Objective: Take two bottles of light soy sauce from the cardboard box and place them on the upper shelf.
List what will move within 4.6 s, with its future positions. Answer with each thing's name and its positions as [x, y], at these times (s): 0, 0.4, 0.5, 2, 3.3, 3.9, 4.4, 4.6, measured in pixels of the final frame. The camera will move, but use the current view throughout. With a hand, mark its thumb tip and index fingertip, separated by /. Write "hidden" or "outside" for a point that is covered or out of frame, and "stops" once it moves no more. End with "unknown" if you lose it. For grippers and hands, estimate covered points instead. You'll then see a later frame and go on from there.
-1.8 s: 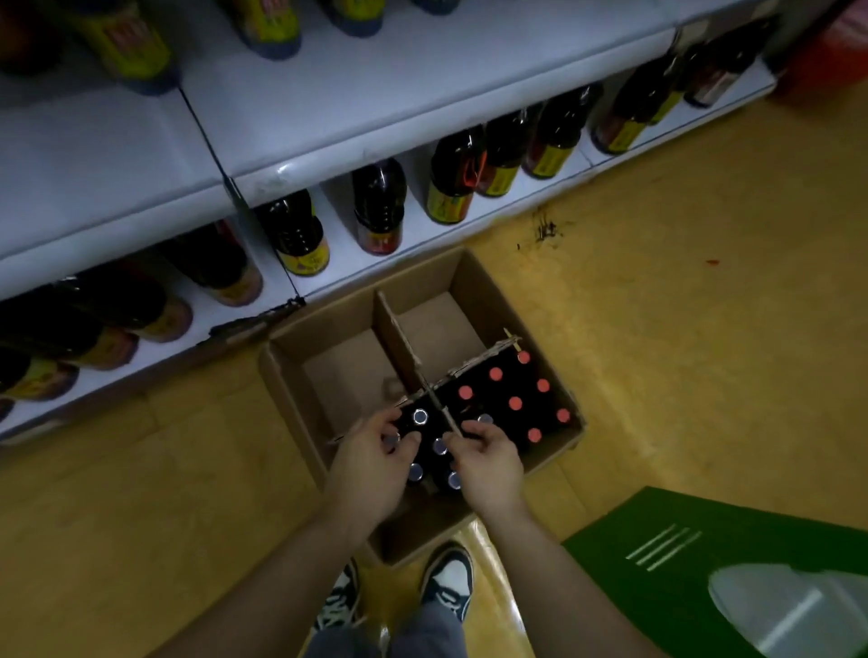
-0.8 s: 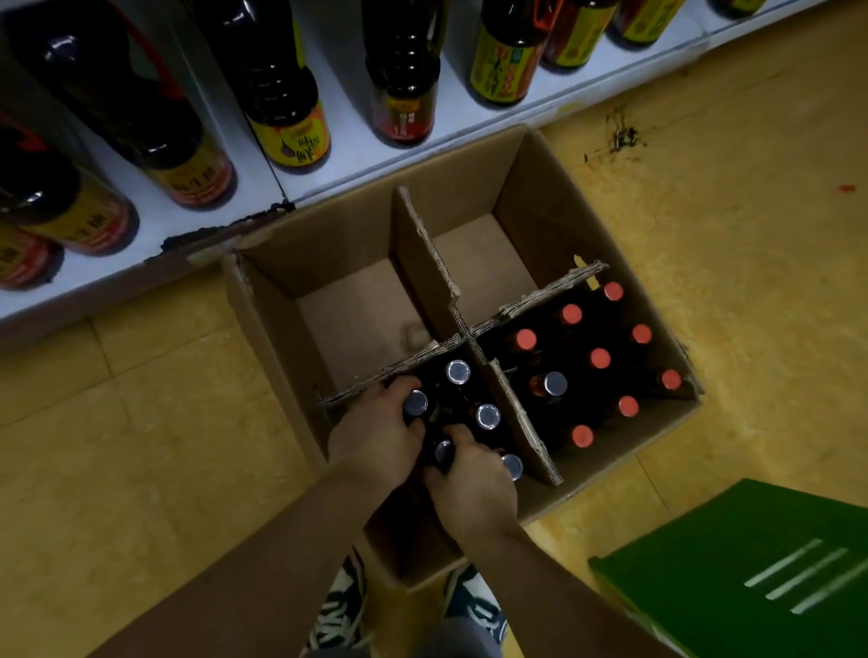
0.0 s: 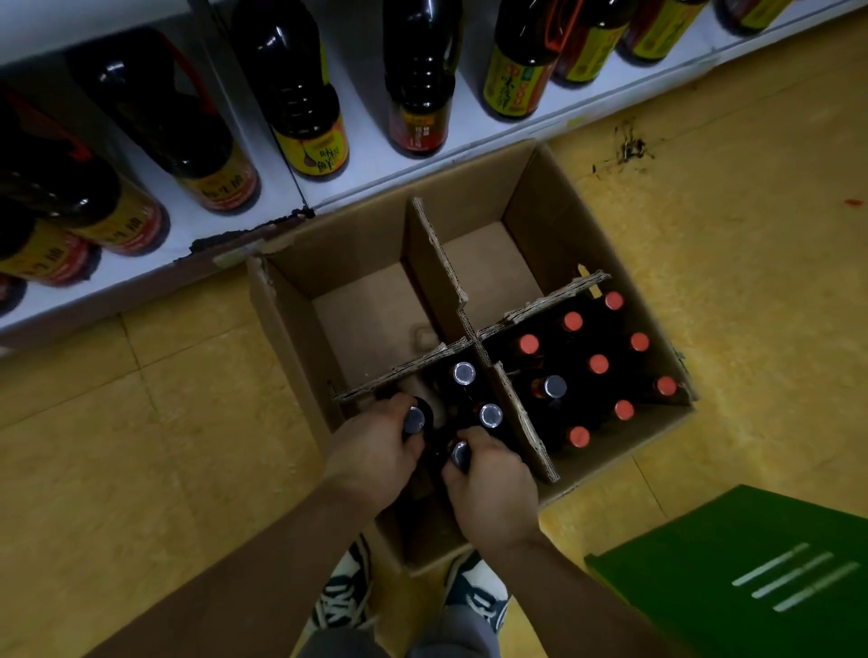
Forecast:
dark soy sauce bottle with red and white label: [454, 457] [471, 479] [483, 493] hidden hidden hidden hidden hidden
right hand: [452, 451]/[459, 438] [460, 476]/[466, 458] [470, 489]/[475, 466] unknown

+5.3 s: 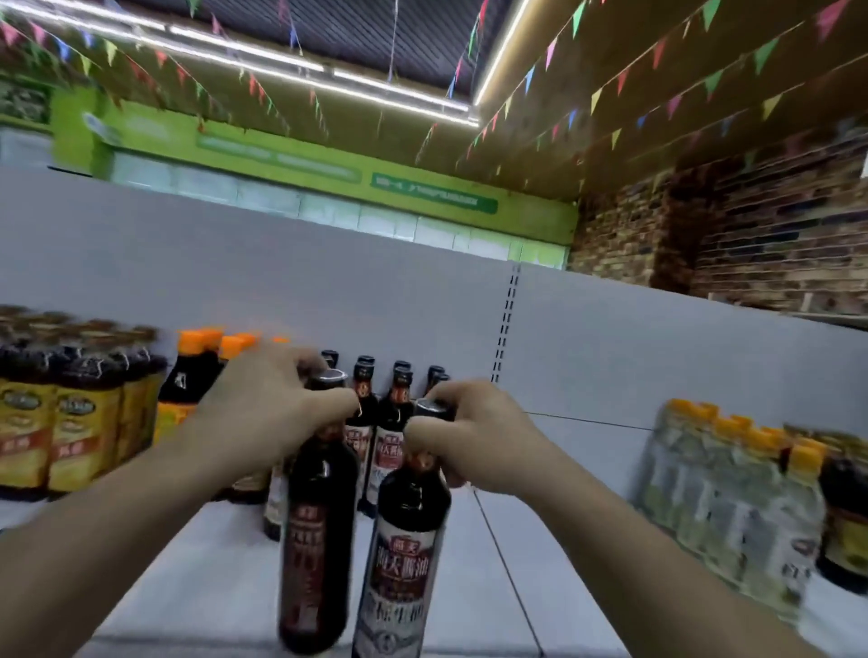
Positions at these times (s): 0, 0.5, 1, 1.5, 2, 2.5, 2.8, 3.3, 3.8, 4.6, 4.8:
dark soy sauce bottle with red and white label: [319, 526] [320, 502] [332, 494] [332, 493] [334, 489] [337, 488] [339, 486] [338, 480] [339, 474] [344, 464] [347, 460]
dark soy sauce bottle with red and white label: [404, 549] [389, 506] [385, 503] [384, 503] [383, 502] [385, 501] [386, 500] [392, 487] [393, 481] [390, 472] [390, 470]
left hand: [352, 396]/[325, 401] [356, 387]/[330, 398] [362, 393]/[338, 402] [365, 397]/[337, 404] [373, 403]/[355, 405] [326, 549]/[334, 486] [335, 540]/[326, 482] [348, 522]/[319, 479] [343, 529]/[328, 497] [348, 512]/[321, 511] [351, 509]/[319, 508]
right hand: [407, 434]/[427, 441] [393, 400]/[407, 411] [387, 409]/[402, 417] [388, 417]/[397, 420] [376, 438]/[386, 429] [357, 540]/[393, 490] [361, 541]/[391, 497] [371, 522]/[399, 488] [370, 534]/[404, 504] [374, 521]/[393, 498] [376, 518]/[393, 496]

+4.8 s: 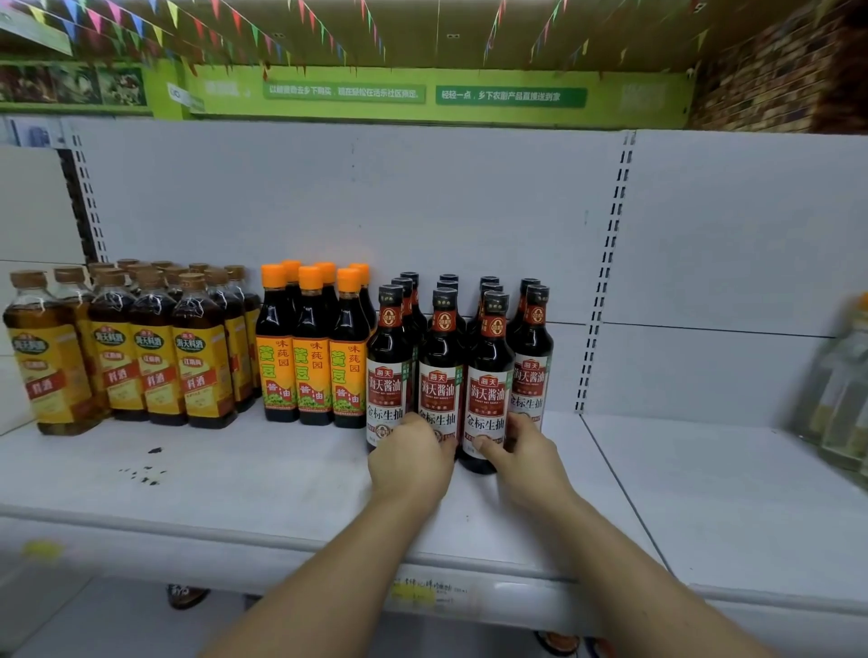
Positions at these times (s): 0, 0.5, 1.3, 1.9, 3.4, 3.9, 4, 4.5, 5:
left hand: [450, 430]/[418, 429] [452, 432]/[417, 429] [425, 451]/[410, 442] [369, 531]/[363, 515] unknown
right hand: [477, 439]/[493, 418] [477, 437]/[490, 417] [480, 436]/[497, 431] [414, 513]/[426, 524] unknown

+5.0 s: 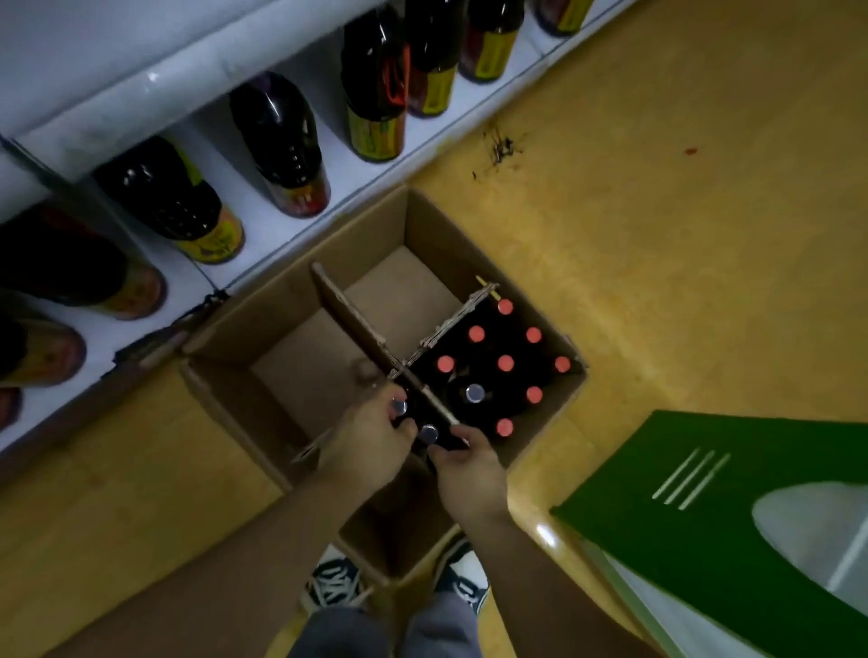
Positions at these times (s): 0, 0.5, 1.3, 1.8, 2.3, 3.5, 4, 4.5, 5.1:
right hand: [436, 447]/[450, 431] [408, 444]/[428, 420] [416, 432]/[431, 421] [417, 434]/[432, 422] [426, 434]/[442, 423] unknown

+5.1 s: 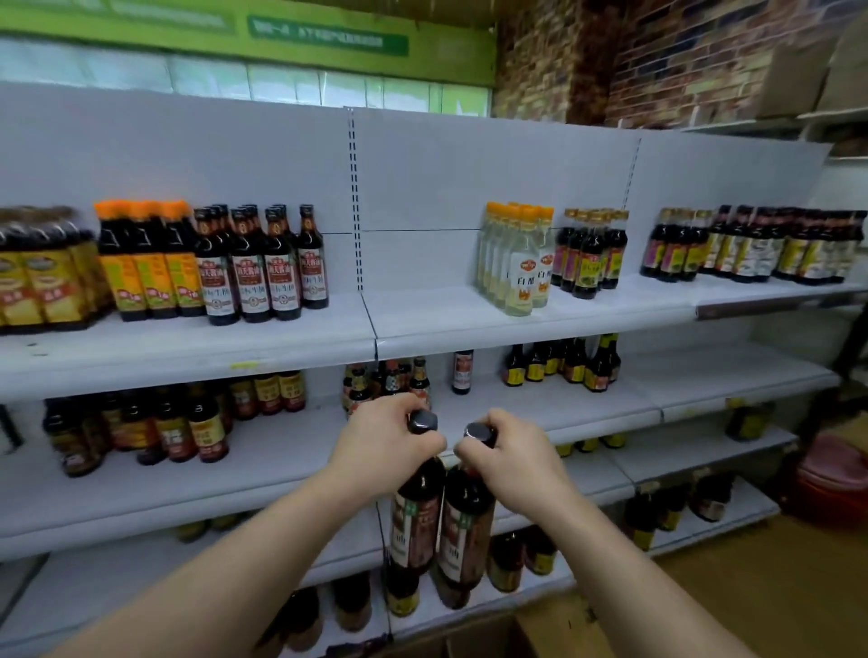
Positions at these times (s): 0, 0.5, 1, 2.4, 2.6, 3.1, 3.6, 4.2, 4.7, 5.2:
dark soy sauce bottle with red and white label: [416, 507] [358, 494] [262, 452] [186, 296] [199, 284] [194, 272] [198, 275] [201, 276] stops
dark soy sauce bottle with red and white label: [467, 520] [416, 487] [319, 440] [227, 284] [234, 270] [228, 266] [228, 271] [228, 270] [234, 273] [244, 277]
left hand: [437, 436]/[431, 427] [384, 406]/[370, 406] [283, 352]/[278, 354] [201, 223]/[195, 235] [209, 214]/[200, 220] [205, 205]/[197, 213] [209, 217]/[204, 217] [213, 225]/[210, 230] [211, 228]/[211, 232] [214, 235]/[212, 235]
right hand: [460, 440]/[474, 444] [399, 393]/[416, 396] [315, 338]/[333, 348] [227, 218]/[245, 231] [224, 202]/[245, 215] [217, 205]/[235, 216] [222, 215]/[239, 228] [220, 238]/[235, 236] [217, 282]/[251, 264] [235, 288]/[261, 269]

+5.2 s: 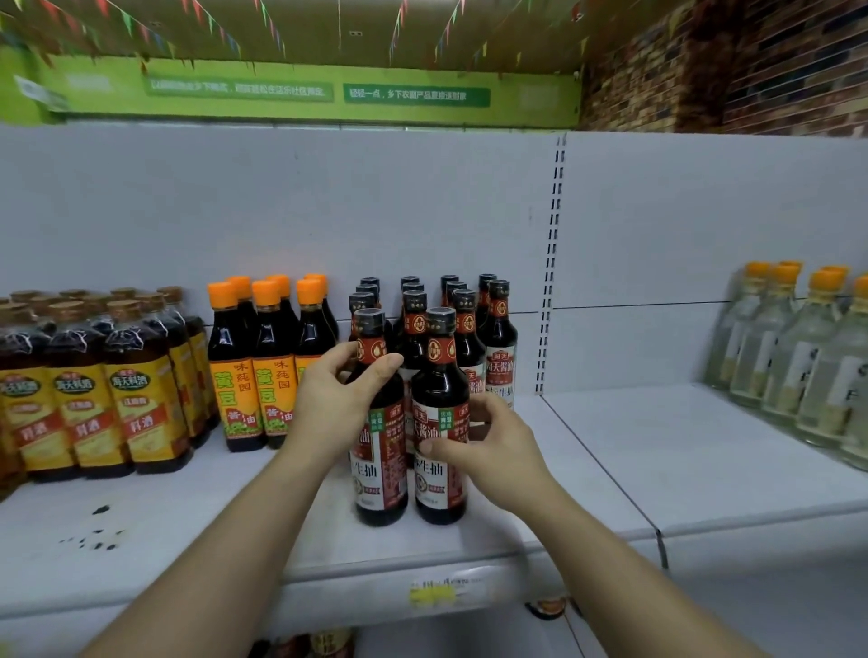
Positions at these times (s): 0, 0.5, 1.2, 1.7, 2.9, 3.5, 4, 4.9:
dark soy sauce bottle with red and white label: [378, 429] [376, 427] [379, 426] [380, 426] [375, 428] [374, 429] [365, 429] [358, 419]
dark soy sauce bottle with red and white label: [441, 427] [475, 420] [516, 401] [516, 387] [505, 382] stops
left hand: [396, 352]/[386, 347] [393, 352]/[386, 348] [392, 353]/[387, 348] [392, 353]/[389, 346] [387, 350]/[384, 345] [362, 365]/[369, 350] [351, 406]/[363, 383] [346, 456]/[338, 429]
right hand: [423, 446]/[456, 401] [464, 441]/[475, 401] [517, 415]/[523, 380] [523, 394]/[530, 371] [516, 406]/[524, 405] [398, 452]/[393, 430] [388, 453]/[385, 438] [372, 436]/[373, 425]

